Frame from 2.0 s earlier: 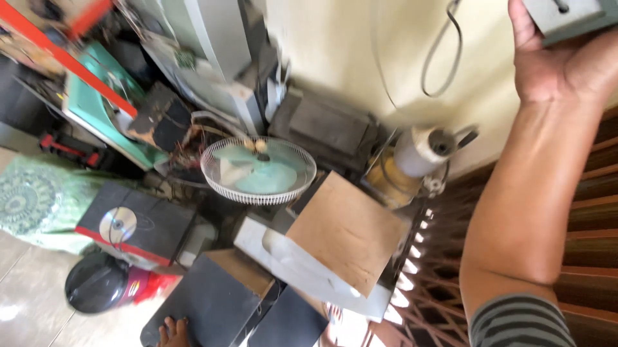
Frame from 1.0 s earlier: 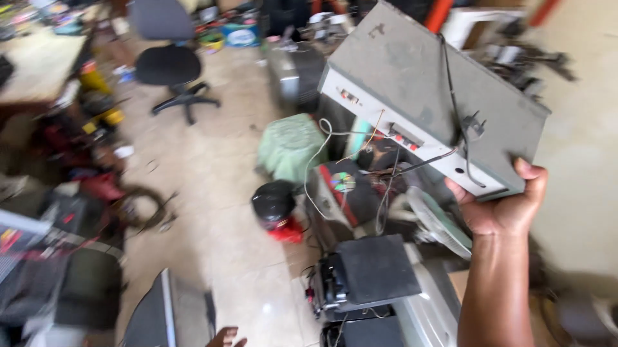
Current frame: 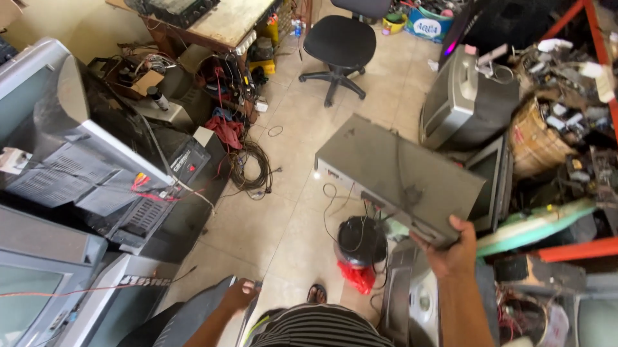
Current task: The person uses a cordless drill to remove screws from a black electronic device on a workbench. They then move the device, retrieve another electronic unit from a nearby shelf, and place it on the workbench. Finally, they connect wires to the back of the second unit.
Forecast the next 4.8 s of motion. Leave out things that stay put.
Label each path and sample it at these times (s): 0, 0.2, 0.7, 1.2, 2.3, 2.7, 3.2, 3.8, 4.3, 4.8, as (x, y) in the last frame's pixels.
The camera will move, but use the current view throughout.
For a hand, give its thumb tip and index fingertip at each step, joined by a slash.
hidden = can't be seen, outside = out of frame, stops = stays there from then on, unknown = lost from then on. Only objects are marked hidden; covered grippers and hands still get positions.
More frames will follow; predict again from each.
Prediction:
grey metal amplifier with power cord: (401, 178) (391, 157) (372, 103) (331, 49) (262, 43) (266, 64) (259, 59) (243, 53) (249, 55) (249, 55)
black ribbed plastic speaker box: hidden hidden outside outside outside outside outside (146, 55) (149, 82) (143, 54)
left hand: (262, 288)/(254, 285) (258, 271)/(251, 273) (262, 241)/(257, 255) (257, 172)/(248, 176) outside outside (210, 82)/(199, 91) (152, 116)/(142, 121) (154, 140)/(145, 143) (147, 108)/(133, 114)
right hand: (451, 220)/(444, 206) (437, 195)/(432, 187) (421, 138)/(418, 134) (374, 89)/(371, 89) (299, 57)/(292, 65) (295, 65)/(296, 77) (280, 65)/(287, 70) (257, 61)/(267, 67) (196, 76)/(191, 75) (194, 39)/(192, 38)

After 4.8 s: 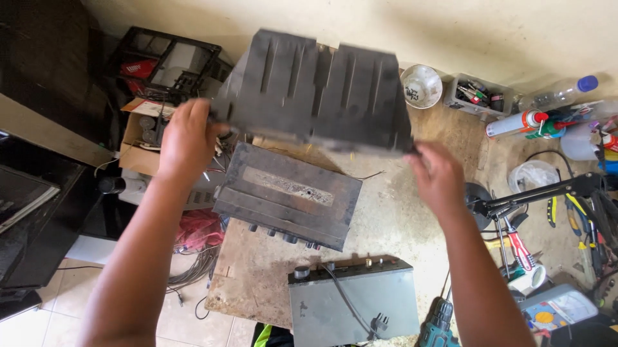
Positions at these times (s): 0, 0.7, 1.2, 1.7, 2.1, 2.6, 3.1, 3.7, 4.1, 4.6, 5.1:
black ribbed plastic speaker box: (317, 94) (290, 198) (285, 209) (278, 213) (277, 213) (274, 212) (260, 186) (250, 153) (249, 147) (246, 149) (245, 158)
dusty black amplifier with pale strip: (288, 196) (288, 196) (355, 215) (339, 249) (278, 257) (276, 255) (337, 202) (291, 217) (283, 215) (285, 215) (279, 231)
thin yellow, green and red wire: (355, 156) (355, 156) (330, 157) (346, 129) (346, 129) (346, 129) (346, 129) (346, 129) (346, 129) (366, 133) (364, 130)
left hand: (229, 128)/(207, 114) (213, 216)/(185, 189) (275, 253)/(243, 244) (268, 257)/(251, 232) (271, 257)/(247, 233) (270, 252)/(248, 229) (250, 219)/(232, 193) (197, 177)/(195, 157) (212, 158)/(214, 139) (196, 180)/(177, 170) (224, 266)/(231, 251)
right hand: (407, 155)/(410, 149) (370, 244)/(366, 224) (354, 159)/(357, 165) (362, 194)/(380, 182) (350, 227)/(341, 232) (347, 225)/(336, 231) (342, 195)/(357, 193) (313, 215)/(314, 211) (321, 192)/(315, 193) (346, 157)/(346, 153) (278, 74)/(262, 100)

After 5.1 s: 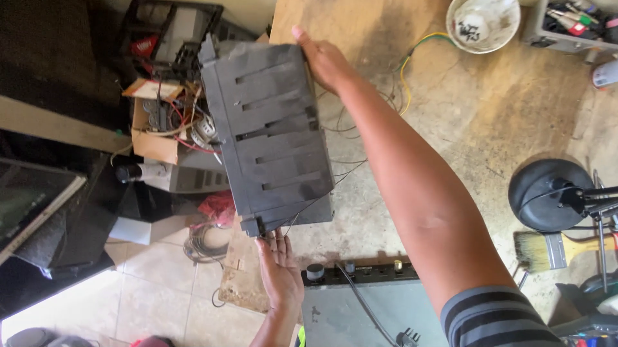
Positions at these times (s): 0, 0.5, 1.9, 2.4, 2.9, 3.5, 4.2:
black ribbed plastic speaker box: (268, 133) (281, 130) (244, 142) (244, 142) (244, 142) (244, 142) outside
dusty black amplifier with pale strip: (311, 210) (312, 216) (206, 209) (206, 209) (206, 209) (206, 209) (267, 67)
thin yellow, green and red wire: (406, 92) (406, 92) (401, 108) (434, 235) (445, 247) (470, 181) (503, 179)
black office chair: hidden hidden hidden outside (354, 332) hidden hidden
right hand: (297, 29)/(285, 64) (330, 28)/(335, 69) (420, 46)/(422, 51) (497, 187)/(485, 176) (520, 224)/(516, 225) (484, 136)/(500, 128) (511, 131)/(518, 126)

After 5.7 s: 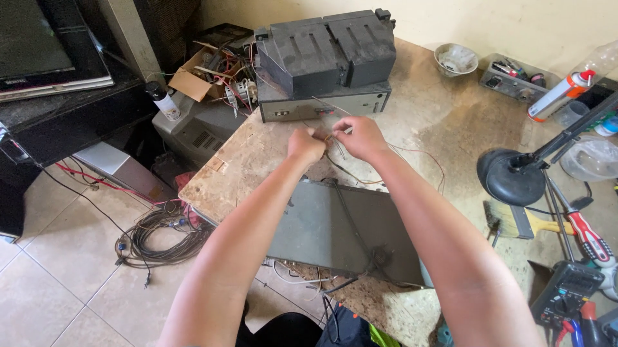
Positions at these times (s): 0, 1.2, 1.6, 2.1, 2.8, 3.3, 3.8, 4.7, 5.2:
thin yellow, green and red wire: (352, 173) (337, 177) (332, 183) (340, 175) (348, 179) (350, 180) stops
left hand: (327, 142)/(323, 139) (318, 154)/(315, 149) (319, 155)/(315, 152) (323, 141)/(317, 141) (333, 131)/(317, 139) stops
right hand: (337, 133)/(334, 126) (330, 139)/(327, 135) (330, 136)/(327, 137) (333, 138)/(332, 139) (336, 133)/(334, 133) (338, 131)/(335, 131) (338, 132)/(337, 131) (333, 130)/(334, 132) (334, 129)/(332, 131)

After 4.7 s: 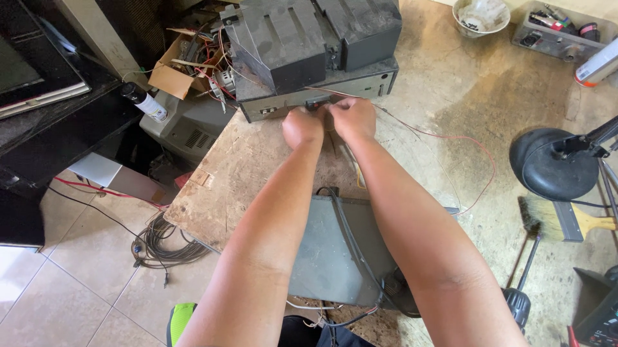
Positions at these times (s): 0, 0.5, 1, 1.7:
left hand: (327, 110)/(314, 123) (326, 111)/(314, 122) (320, 107)/(321, 110) (315, 104)/(320, 103)

